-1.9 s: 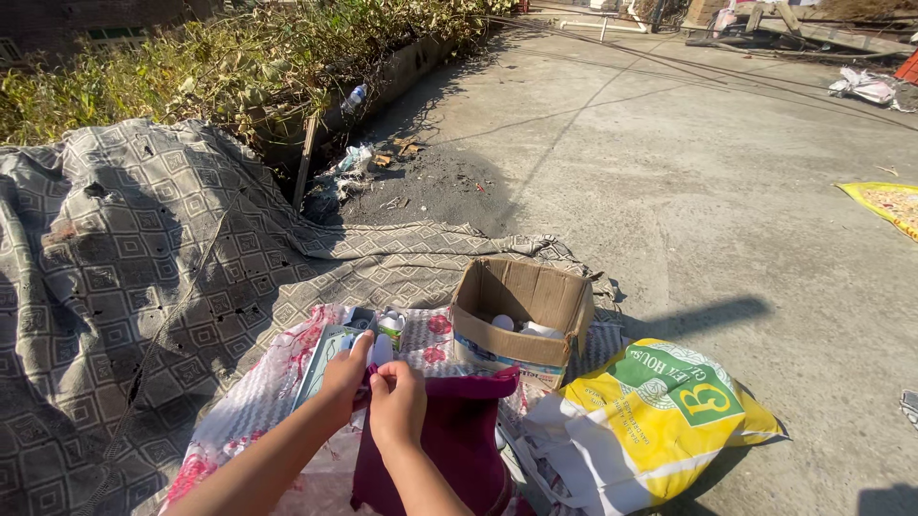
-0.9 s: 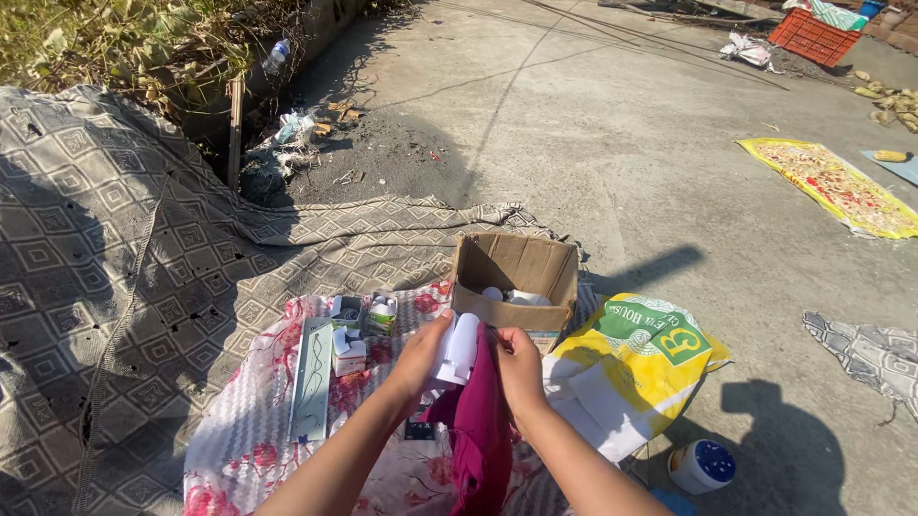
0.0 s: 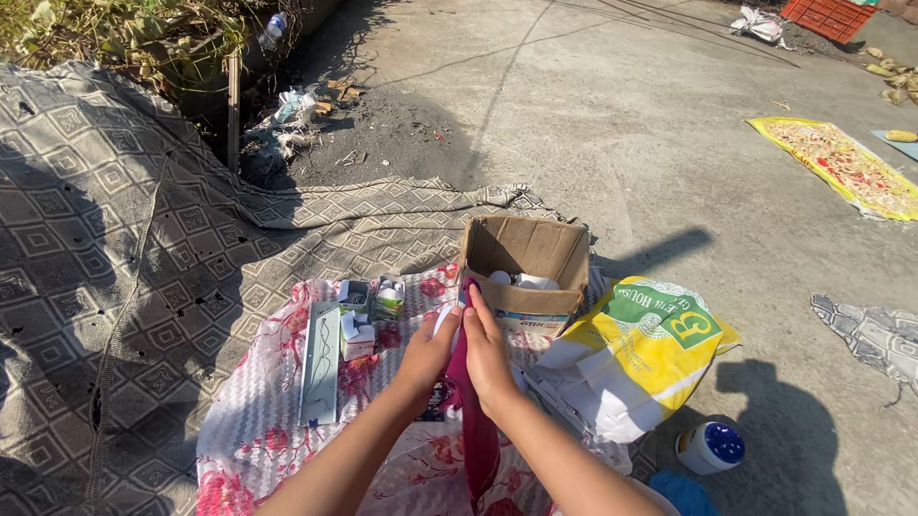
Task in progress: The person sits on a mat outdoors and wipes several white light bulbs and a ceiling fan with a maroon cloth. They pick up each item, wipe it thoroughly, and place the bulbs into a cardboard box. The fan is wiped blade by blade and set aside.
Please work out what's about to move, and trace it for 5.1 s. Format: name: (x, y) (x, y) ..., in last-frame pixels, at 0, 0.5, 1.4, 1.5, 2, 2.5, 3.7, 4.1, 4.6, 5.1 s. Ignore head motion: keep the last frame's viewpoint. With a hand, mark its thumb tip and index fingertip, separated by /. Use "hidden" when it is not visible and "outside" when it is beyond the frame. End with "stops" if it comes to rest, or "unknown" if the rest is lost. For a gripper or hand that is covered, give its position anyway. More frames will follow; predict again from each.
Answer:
small white folding bulb: (448, 317) (442, 315) (450, 331) (454, 329) (453, 330) (450, 337) (427, 341) (440, 336) (430, 324) (441, 316)
maroon cloth: (475, 409) (457, 429) (470, 421) (476, 414) (437, 428) (479, 395) (460, 412) (478, 401) (469, 416) (415, 411)
left hand: (452, 312)/(455, 314) (442, 302)/(436, 316) (443, 300)/(455, 320) (454, 309)/(462, 323) (449, 302)/(455, 315) (450, 311)/(458, 319) (429, 305)/(443, 321) (429, 299)/(446, 311) (408, 290)/(434, 298) (427, 297)/(410, 297)
right hand: (472, 308)/(474, 286) (456, 339)/(467, 306) (476, 328)/(484, 316) (483, 322)/(485, 311) (450, 350)/(462, 344) (481, 319)/(484, 304) (454, 356)/(452, 343) (471, 342)/(469, 331) (459, 375)/(455, 367) (471, 330)/(477, 317)

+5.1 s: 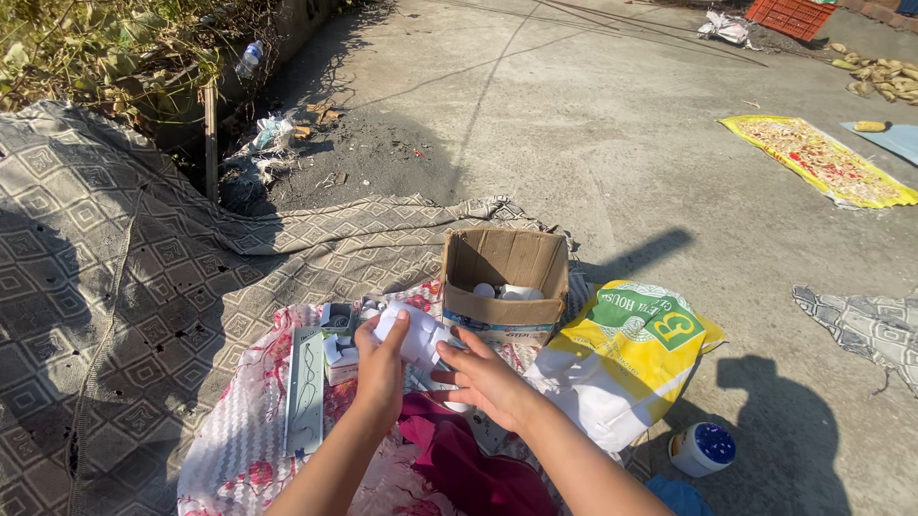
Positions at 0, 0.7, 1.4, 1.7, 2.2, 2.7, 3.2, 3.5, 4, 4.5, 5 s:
small white folding bulb: (416, 335) (494, 307) (490, 267) (466, 255) (461, 257) (467, 249) stops
long metal plate with white bulb: (502, 395) (502, 395) (502, 395) (502, 395) (502, 395) (502, 395) (502, 395) (509, 390) (525, 376) (493, 338) (491, 272)
left hand: (400, 317)/(385, 317) (477, 333)/(451, 307) (488, 342)/(487, 307) (486, 352)/(488, 312) (486, 351)/(488, 312) (482, 321)/(485, 276) (484, 323)/(482, 274) (486, 325)/(483, 272) (503, 399)/(504, 335) (501, 352)/(491, 318) (503, 272)/(487, 241)
right hand: (446, 348)/(454, 333) (488, 307)/(507, 281) (493, 271)/(511, 262) (471, 262)/(478, 242) (467, 270)/(466, 250) (558, 347)/(554, 339) (538, 418)/(531, 384) (551, 422)/(550, 392) (580, 410)/(577, 407) (584, 397)/(583, 369) (550, 363)/(554, 333)

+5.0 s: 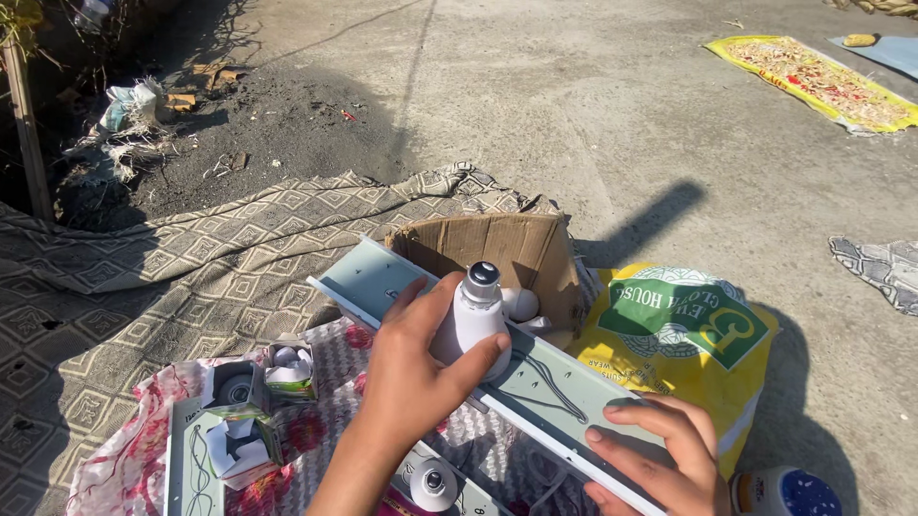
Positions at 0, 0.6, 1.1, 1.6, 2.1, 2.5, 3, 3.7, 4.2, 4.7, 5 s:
long metal plate with white bulb: (476, 348) (543, 275) (535, 268) (474, 268) stops
short metal plate with white bulb: (435, 484) (435, 484) (450, 459) (463, 446) (491, 420) (569, 292) (542, 267) (547, 252) stops
clear plastic case: hidden hidden hidden hidden hidden hidden hidden (544, 431) (514, 427) (540, 297) (543, 264)
left hand: (498, 343)/(467, 281) (478, 456)/(474, 388) (443, 470)/(451, 438) (444, 449)/(445, 415) (464, 395)/(466, 363) (425, 348)/(407, 304) (472, 412)/(464, 354) (482, 462)/(482, 408) (464, 411)/(470, 441) (439, 411)/(449, 412) (467, 415)/(474, 417)
right hand: (589, 487)/(594, 440) (553, 315)/(568, 304) (524, 304)/(550, 275) (540, 447)/(543, 387) outside/(564, 483) (647, 376)/(634, 360) (541, 294)/(536, 285) (537, 457)/(548, 406) (520, 482)/(511, 444) (532, 342)/(573, 284) (536, 272)/(582, 236)

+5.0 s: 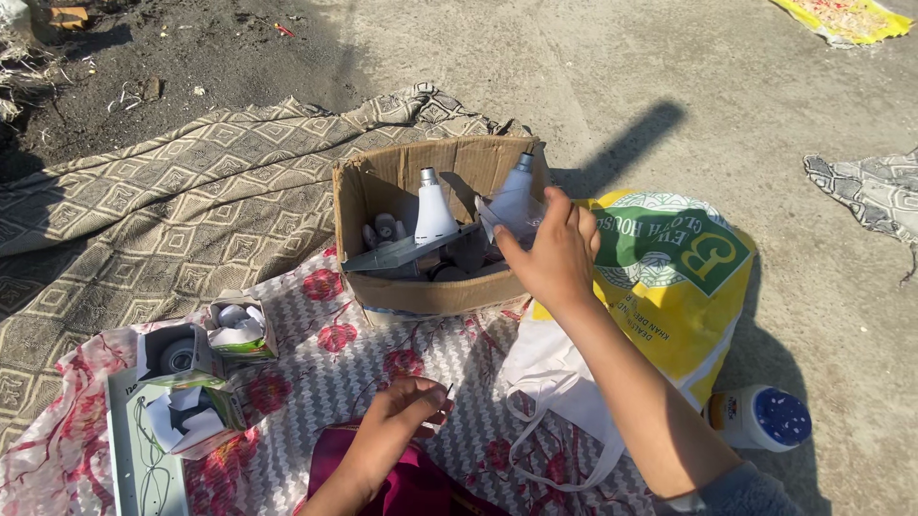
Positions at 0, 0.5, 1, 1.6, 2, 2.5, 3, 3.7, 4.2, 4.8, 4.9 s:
maroon cloth: (409, 480) (409, 480) (409, 480) (409, 480) (409, 480) (409, 480) (409, 480) (409, 480) outside (444, 436) (487, 480)
clear plastic case: (509, 222) (530, 224) stops
white three-blade folding fan bulb: hidden hidden hidden hidden hidden hidden (556, 372) (381, 462) (266, 453) (251, 487) (281, 491)
left hand: (435, 397)/(443, 395) (450, 401)/(457, 394) (518, 419)/(515, 409) (575, 392)/(530, 330) (600, 298)/(608, 277) (571, 286)/(583, 263) (523, 317)/(541, 292) (390, 503)/(369, 415) (296, 470)/(279, 426) outside/(214, 410) outside/(232, 408)
right hand: (502, 232)/(552, 187) (580, 401)/(597, 363) (549, 387)/(543, 378) (673, 292)/(655, 265) (616, 390)/(599, 377) (584, 323)/(591, 286) (569, 428)/(589, 363) outside/(408, 444) outside/(440, 446) (509, 373)/(503, 299) (554, 386)/(530, 286)

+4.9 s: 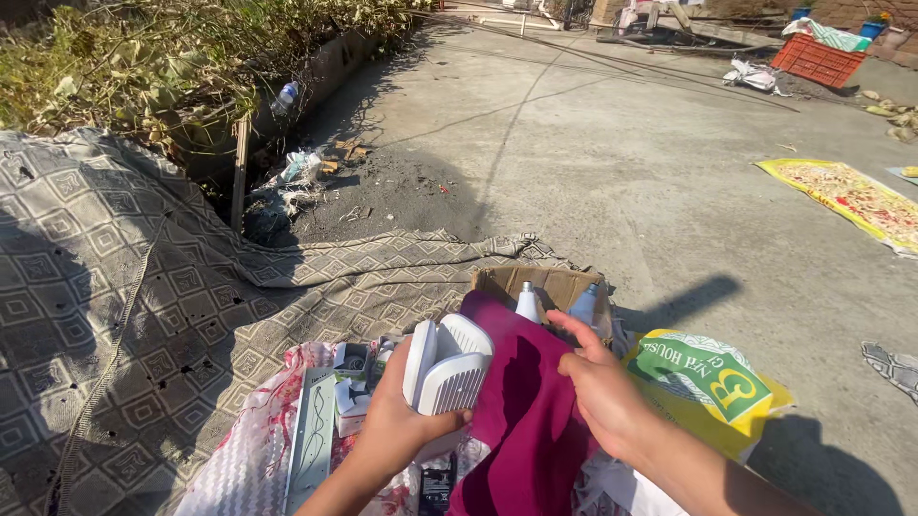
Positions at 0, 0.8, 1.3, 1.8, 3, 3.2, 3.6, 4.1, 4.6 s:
maroon cloth: (524, 409) outside outside outside outside stops
white three-blade folding fan bulb: (448, 367) (400, 433) (406, 418) (425, 411) (393, 407) (387, 410) (436, 409) (457, 432) (465, 449)
left hand: (468, 419)/(432, 337) (365, 392)/(387, 387) (369, 393)/(396, 388) (384, 381)/(427, 374) (330, 382)/(383, 352) (327, 384)/(374, 352) (400, 374)/(427, 366) (423, 369)/(468, 378) (464, 396)/(475, 407)
right hand: (559, 368)/(551, 326) (550, 445)/(547, 442) (481, 478)/(493, 478) (441, 483)/(474, 460) (477, 513)/(472, 488) (452, 478)/(441, 457) (440, 456)/(470, 415) (512, 362)/(501, 350) (518, 356)/(489, 360)

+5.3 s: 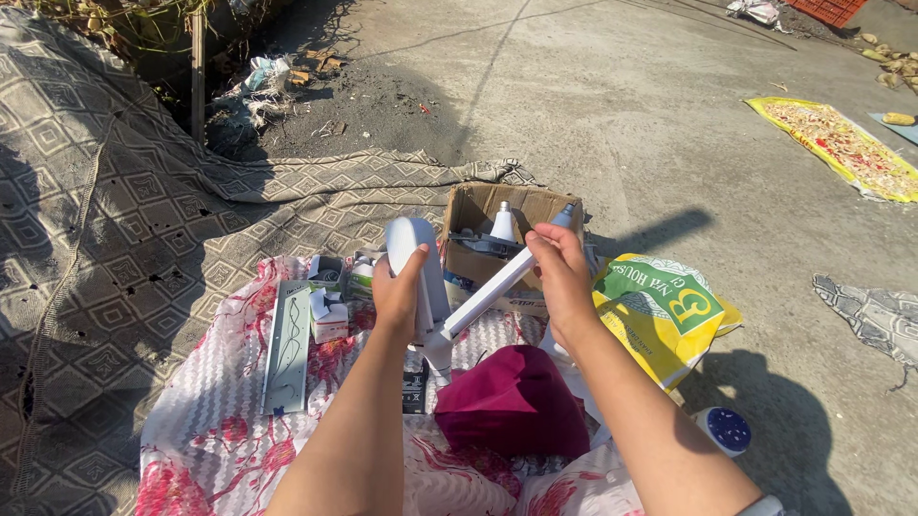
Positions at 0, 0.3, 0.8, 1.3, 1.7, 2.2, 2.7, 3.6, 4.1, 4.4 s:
white three-blade folding fan bulb: (438, 304) (440, 288) (435, 294) (423, 296) (429, 298) (484, 341) (494, 327) (500, 311) (487, 285) (472, 284)
left hand: (425, 250)/(410, 252) (438, 265)/(405, 234) (420, 256)/(403, 239) (391, 253)/(386, 244) (412, 254)/(397, 239) (479, 292)/(492, 269) (496, 300)/(479, 278) (455, 264)/(455, 259) (493, 288)/(488, 308) (482, 277)/(470, 278)
right hand: (538, 240)/(533, 235) (533, 265)/(524, 271) (517, 277)/(510, 279) (527, 275)/(521, 274) (531, 284)/(543, 274) (504, 278)/(509, 268) (512, 269)/(520, 264) (573, 239)/(562, 246) (562, 226)/(556, 226) (536, 225)/(529, 223)

